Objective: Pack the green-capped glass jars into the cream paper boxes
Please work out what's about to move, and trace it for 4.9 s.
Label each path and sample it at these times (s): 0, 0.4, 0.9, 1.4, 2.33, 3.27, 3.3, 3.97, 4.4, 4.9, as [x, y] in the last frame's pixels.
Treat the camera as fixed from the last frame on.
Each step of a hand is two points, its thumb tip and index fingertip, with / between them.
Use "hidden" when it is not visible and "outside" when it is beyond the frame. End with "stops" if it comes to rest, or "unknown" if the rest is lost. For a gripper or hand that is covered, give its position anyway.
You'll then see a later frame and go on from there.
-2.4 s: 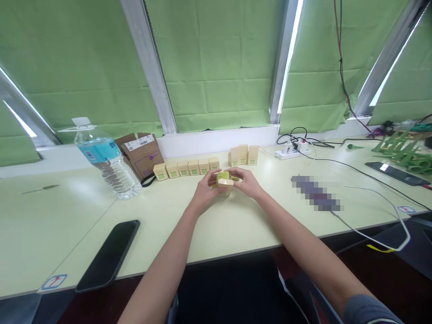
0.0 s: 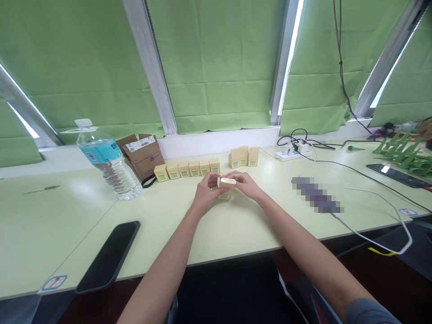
cream paper box: [225, 189] [224, 188] [225, 190] [226, 191] [226, 193] [226, 193] [226, 193] [219, 183] [236, 164] [223, 165]
left hand: [229, 191]/[220, 178] [228, 187]/[221, 176] [221, 179]/[221, 182] [222, 182]/[220, 177] [221, 180]/[222, 185] [232, 197]/[227, 180] [232, 198]/[227, 180] [222, 179]/[215, 171] [211, 175]/[215, 183] [224, 190]/[224, 199]
right hand: [227, 183]/[224, 182] [228, 177]/[225, 175] [226, 183]/[224, 179] [231, 173]/[226, 176] [227, 181]/[226, 184] [228, 178]/[227, 183] [228, 178]/[228, 182] [221, 191]/[221, 172] [230, 171]/[240, 156] [226, 169]/[225, 156]

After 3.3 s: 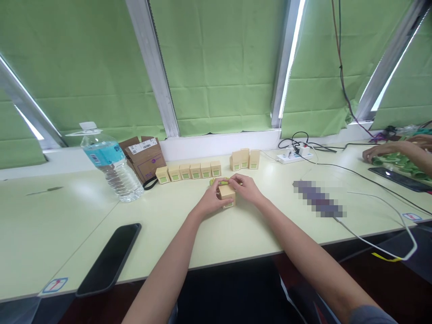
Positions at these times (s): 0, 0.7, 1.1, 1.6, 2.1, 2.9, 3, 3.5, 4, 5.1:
cream paper box: [227, 195] [221, 185] [237, 167] [224, 167] stops
cream paper box: [236, 161] [236, 161] [236, 161] [236, 161] [236, 161] [231, 163] [231, 163] [228, 164] [227, 161] [213, 180]
left hand: [233, 200]/[228, 182] [223, 181]/[217, 174] [213, 178]/[217, 185] [226, 192]/[226, 201] [227, 193]/[227, 203] [227, 193]/[227, 204] [227, 193]/[227, 204] [227, 193]/[227, 204] [224, 189]/[226, 192] [222, 184]/[215, 175]
right hand: [229, 180]/[229, 185] [222, 194]/[222, 174] [231, 173]/[241, 159] [227, 171]/[226, 159] [229, 172]/[226, 164] [229, 165]/[225, 155] [231, 163]/[226, 153] [236, 161]/[235, 156] [241, 158]/[239, 154] [243, 173]/[241, 170]

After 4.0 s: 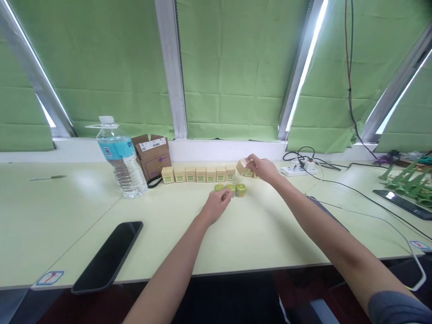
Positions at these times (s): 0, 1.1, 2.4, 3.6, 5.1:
cream paper box: [244, 167] [232, 184] [247, 201] stops
green-capped glass jar: [240, 190] [240, 190] [247, 181] [241, 189] hidden
left hand: [232, 195]/[233, 199] [230, 189]/[224, 180] [241, 204]/[239, 194] [243, 204]/[234, 192] [241, 201]/[240, 194]
right hand: [249, 165]/[247, 162] [251, 181]/[248, 178] [241, 185]/[245, 178] [239, 198]/[238, 186] [242, 194]/[239, 188]

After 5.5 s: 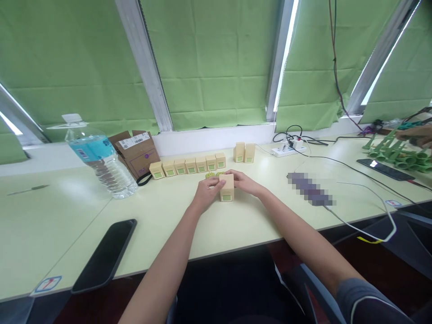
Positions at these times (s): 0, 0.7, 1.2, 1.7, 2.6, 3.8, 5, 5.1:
cream paper box: [227, 188] [226, 189] [227, 190] [227, 191] [226, 190] [231, 162] [227, 158] [227, 158]
left hand: [226, 181]/[227, 184] [222, 176]/[223, 179] [221, 176]/[220, 181] [220, 177]/[220, 181] [221, 178]/[218, 183] [220, 181]/[221, 185] stops
right hand: [226, 183]/[224, 179] [228, 173]/[228, 179] [227, 176]/[227, 180] [226, 177]/[227, 183] [225, 177]/[226, 183] [230, 163]/[230, 153] [232, 171]/[227, 168] [233, 170]/[227, 168]

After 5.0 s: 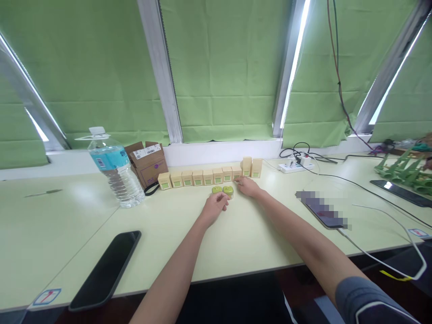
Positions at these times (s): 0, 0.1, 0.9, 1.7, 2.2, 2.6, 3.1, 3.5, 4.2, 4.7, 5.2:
cream paper box: [246, 167] [246, 167] [245, 169] [228, 189] [232, 194] [222, 193] [230, 203] [234, 206] [238, 204] stops
green-capped glass jar: [228, 191] [228, 191] [228, 191] hidden hidden [232, 190] [239, 190] [241, 180] [238, 183] [237, 186] hidden
left hand: [228, 197]/[228, 202] [228, 197]/[228, 202] [228, 198]/[228, 202] [228, 194]/[224, 180] [231, 195]/[227, 183] [221, 188]/[221, 183] [228, 195]/[229, 187] [233, 201]/[234, 190] [236, 202]/[230, 194] stops
right hand: [239, 186]/[234, 182] [240, 184]/[235, 182] [249, 165]/[242, 159] [230, 185]/[223, 181] [237, 182]/[232, 176] [232, 194]/[232, 180] [234, 198]/[234, 188] [237, 185]/[242, 177] [238, 192]/[237, 180] [238, 196]/[234, 186] [236, 193]/[234, 192]

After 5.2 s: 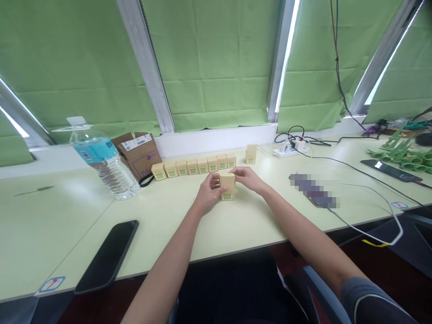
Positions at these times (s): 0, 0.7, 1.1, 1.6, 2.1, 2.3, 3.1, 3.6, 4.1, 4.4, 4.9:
cream paper box: [227, 187] [228, 188] [228, 187] [227, 187] [227, 187] [228, 188] [227, 191] [227, 193] [227, 191] [236, 180] [245, 165]
left hand: [228, 188]/[221, 181] [228, 186]/[225, 179] [226, 181]/[224, 179] [225, 181]/[221, 180] [224, 181]/[221, 179] [224, 181]/[220, 173] [222, 178]/[220, 183] [223, 179]/[222, 186] [221, 179]/[221, 185] [219, 179]/[220, 183] [221, 184]/[223, 187]
right hand: [229, 179]/[227, 178] [228, 177]/[227, 180] [226, 177]/[228, 177] [225, 182]/[223, 177] [224, 181]/[226, 179] [224, 180]/[225, 178] [225, 176]/[226, 176] [224, 179]/[224, 177] [223, 195]/[219, 180] [234, 183]/[231, 171] [243, 167]/[243, 157]

